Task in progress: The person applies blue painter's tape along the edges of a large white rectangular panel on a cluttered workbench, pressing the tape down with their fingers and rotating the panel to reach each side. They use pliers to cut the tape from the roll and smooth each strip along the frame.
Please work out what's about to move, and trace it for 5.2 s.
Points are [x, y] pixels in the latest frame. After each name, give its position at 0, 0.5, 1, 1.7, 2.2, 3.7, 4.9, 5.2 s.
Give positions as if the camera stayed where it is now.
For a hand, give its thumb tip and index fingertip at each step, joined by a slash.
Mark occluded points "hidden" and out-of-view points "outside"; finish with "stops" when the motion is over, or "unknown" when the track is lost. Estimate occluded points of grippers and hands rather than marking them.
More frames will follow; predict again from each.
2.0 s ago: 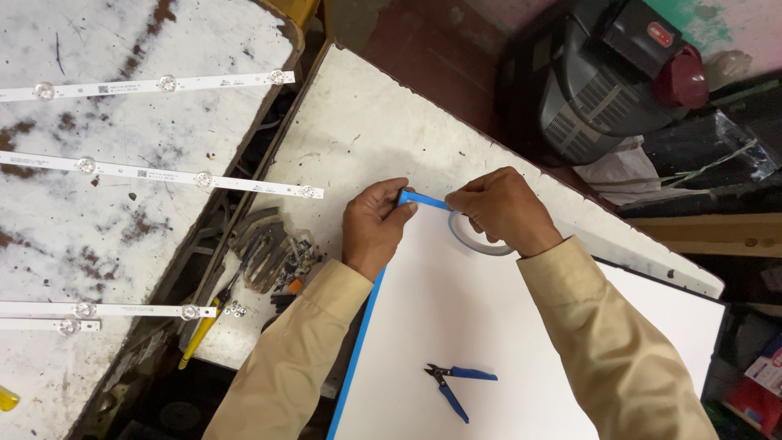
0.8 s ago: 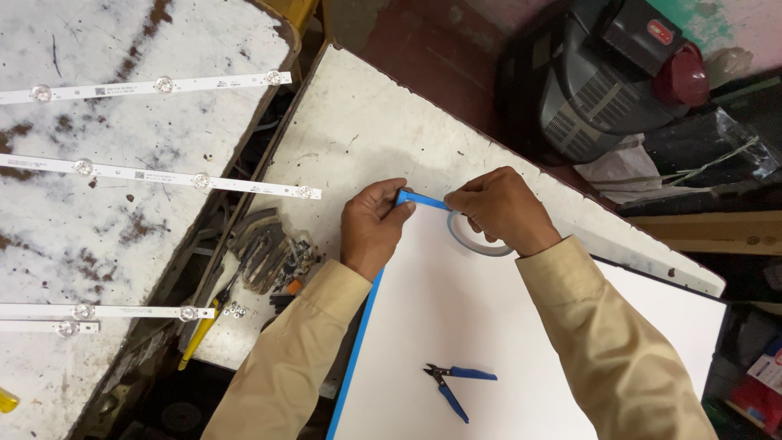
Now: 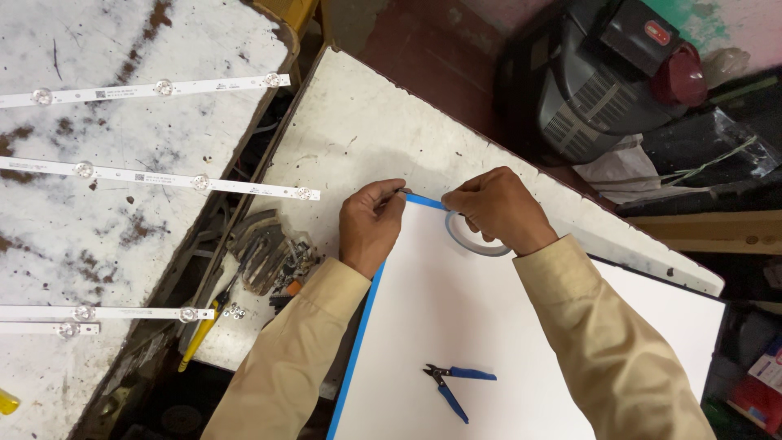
roll of blue tape: [479, 229] [478, 229] [476, 234] [531, 242] [583, 256] [581, 270] hidden hidden
right hand: [450, 203]/[454, 216] [447, 203]/[452, 216] [457, 203]/[451, 220] [520, 229]/[536, 255] [576, 245]/[591, 270] [564, 254]/[584, 274] [548, 247]/[573, 257] [548, 247]/[573, 255]

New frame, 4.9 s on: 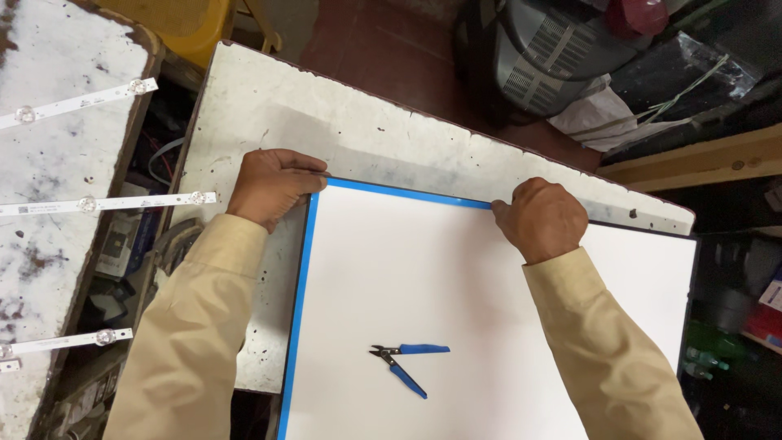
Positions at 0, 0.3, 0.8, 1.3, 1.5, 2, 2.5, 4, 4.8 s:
left hand: [323, 184]/[322, 167] [323, 184]/[322, 167] [322, 183]/[322, 168] [321, 182]/[325, 168] [320, 189]/[331, 168] [323, 213]/[338, 183] [371, 216]/[394, 189] [435, 227]/[479, 205] [416, 218]/[473, 201]
right hand: [495, 207]/[522, 213] [495, 207]/[522, 211] [497, 208]/[522, 212] [496, 206]/[521, 210] [494, 208]/[522, 212] [494, 208]/[519, 213] [497, 209]/[520, 213] [495, 211]/[527, 223] [599, 225]/[615, 232]

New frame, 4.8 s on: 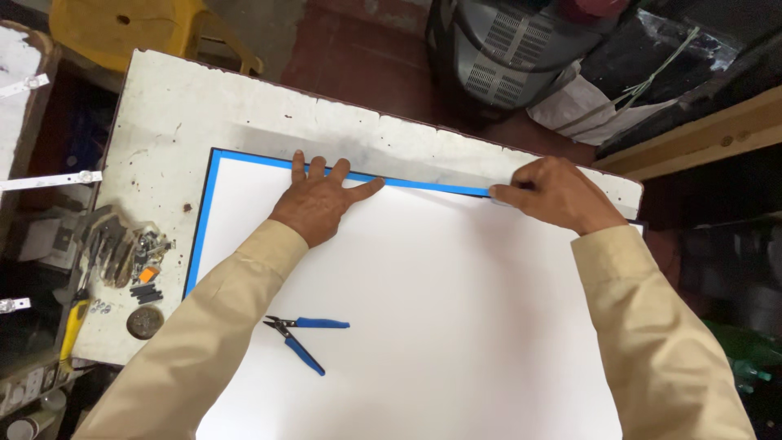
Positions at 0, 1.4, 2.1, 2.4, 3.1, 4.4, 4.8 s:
roll of blue tape: [513, 193] [655, 233] [672, 247] [686, 247] [680, 246] [670, 244] [665, 246]
left hand: [319, 200]/[381, 182] [340, 210]/[387, 187] [329, 217]/[381, 188] [328, 212]/[365, 194] [328, 213]/[362, 201] [334, 217]/[383, 188] [372, 218]/[411, 189]
right hand: [495, 193]/[522, 202] [651, 230]/[656, 233] [668, 243]/[668, 245] [679, 245]/[682, 249] [664, 242]/[683, 249] [654, 236]/[670, 244] [651, 235]/[666, 245]

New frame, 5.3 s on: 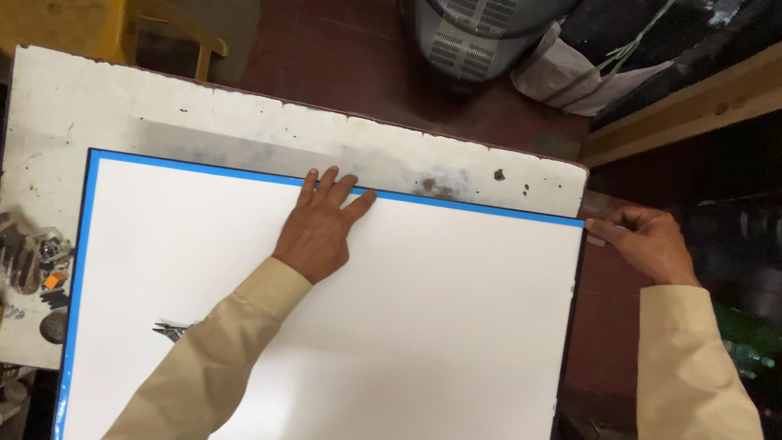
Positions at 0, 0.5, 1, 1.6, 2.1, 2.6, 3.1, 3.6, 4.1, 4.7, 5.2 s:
roll of blue tape: [604, 235] [604, 235] [605, 245] [600, 240] [601, 238] [602, 237] [605, 235] [585, 229] stops
blue-handled cutting pliers: [174, 331] [174, 331] [174, 331] [174, 331] [174, 331] [174, 331] [174, 331] [174, 331] [174, 331] [477, 309] [610, 321]
left hand: [333, 226]/[369, 193] [393, 232]/[432, 199] [435, 236]/[468, 209] [457, 238]/[493, 212] [487, 246]/[524, 219] [526, 252]/[560, 221] [538, 252]/[572, 224] [499, 252]/[532, 219] [215, 328]/[175, 348] [458, 346]/[457, 330] [593, 218]/[557, 210]
right hand: [592, 223]/[603, 233] [591, 223]/[601, 232] [586, 221]/[596, 231] [580, 223]/[591, 236] [580, 224]/[589, 238] [581, 226]/[591, 240] [587, 224]/[591, 236] [612, 200]/[601, 211] [596, 218]/[599, 217] [480, 335]/[479, 303] [602, 311]/[593, 286]

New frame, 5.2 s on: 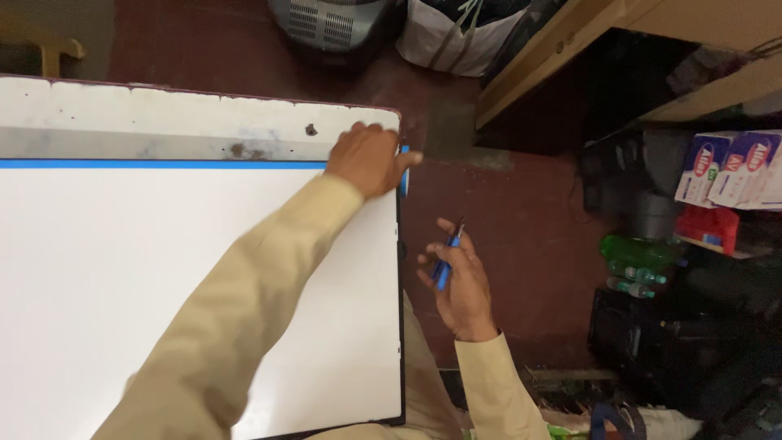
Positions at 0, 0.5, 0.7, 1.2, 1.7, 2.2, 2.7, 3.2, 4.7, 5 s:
roll of blue tape: [404, 171] [414, 179] [438, 151] [451, 140] [431, 131] [439, 122] stops
blue-handled cutting pliers: [447, 259] [417, 235] [413, 230] [408, 210] [408, 202] [407, 199] [410, 197] [410, 196] [415, 188] [416, 186]
left hand: [417, 158]/[389, 158] [417, 177]/[426, 149] [432, 162]/[445, 149] [428, 144]/[440, 112] [441, 151]/[467, 109] [449, 128]/[457, 128] [450, 131]/[455, 130] [454, 126]/[457, 126] [454, 124]/[464, 120] [455, 123]/[464, 117]
right hand: [444, 251]/[439, 229] [406, 241]/[404, 232] [401, 227]/[407, 222] [393, 208]/[414, 216] [394, 200]/[415, 211] [393, 196]/[411, 213] [397, 194]/[415, 209] [396, 193]/[414, 209] [405, 189]/[423, 207] [409, 188]/[422, 206]

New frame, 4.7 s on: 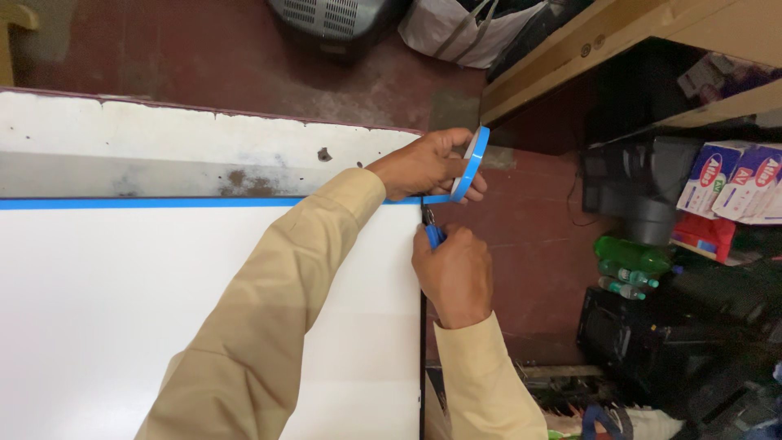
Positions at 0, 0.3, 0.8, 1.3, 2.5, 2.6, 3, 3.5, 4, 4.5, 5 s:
roll of blue tape: [469, 164] [470, 163] [472, 162] [471, 163] [476, 171] [472, 179] [461, 186] [526, 202] [529, 222] [444, 147] [243, 144]
blue-handled cutting pliers: [433, 232] [434, 231] [435, 229] [433, 228] [511, 190] [510, 194] [494, 196] [537, 218] [555, 238] [472, 185] [282, 172]
left hand: [480, 161]/[489, 153] [481, 160]/[489, 150] [483, 161]/[493, 148] [485, 160]/[495, 150] [415, 192]/[408, 194] [416, 198]/[409, 199] [411, 198]/[412, 197] [406, 188]/[410, 188] [405, 192]/[409, 190] [383, 214]/[379, 195] [163, 377]/[165, 362]
right hand: [420, 230]/[438, 248] [425, 229]/[438, 248] [419, 224]/[438, 243] [416, 219]/[434, 240] [493, 171]/[488, 172] [496, 169]/[489, 170] [489, 165]/[481, 171] [557, 186]/[555, 180] [573, 201]/[555, 207] [435, 177]/[440, 168] [288, 167]/[267, 158]

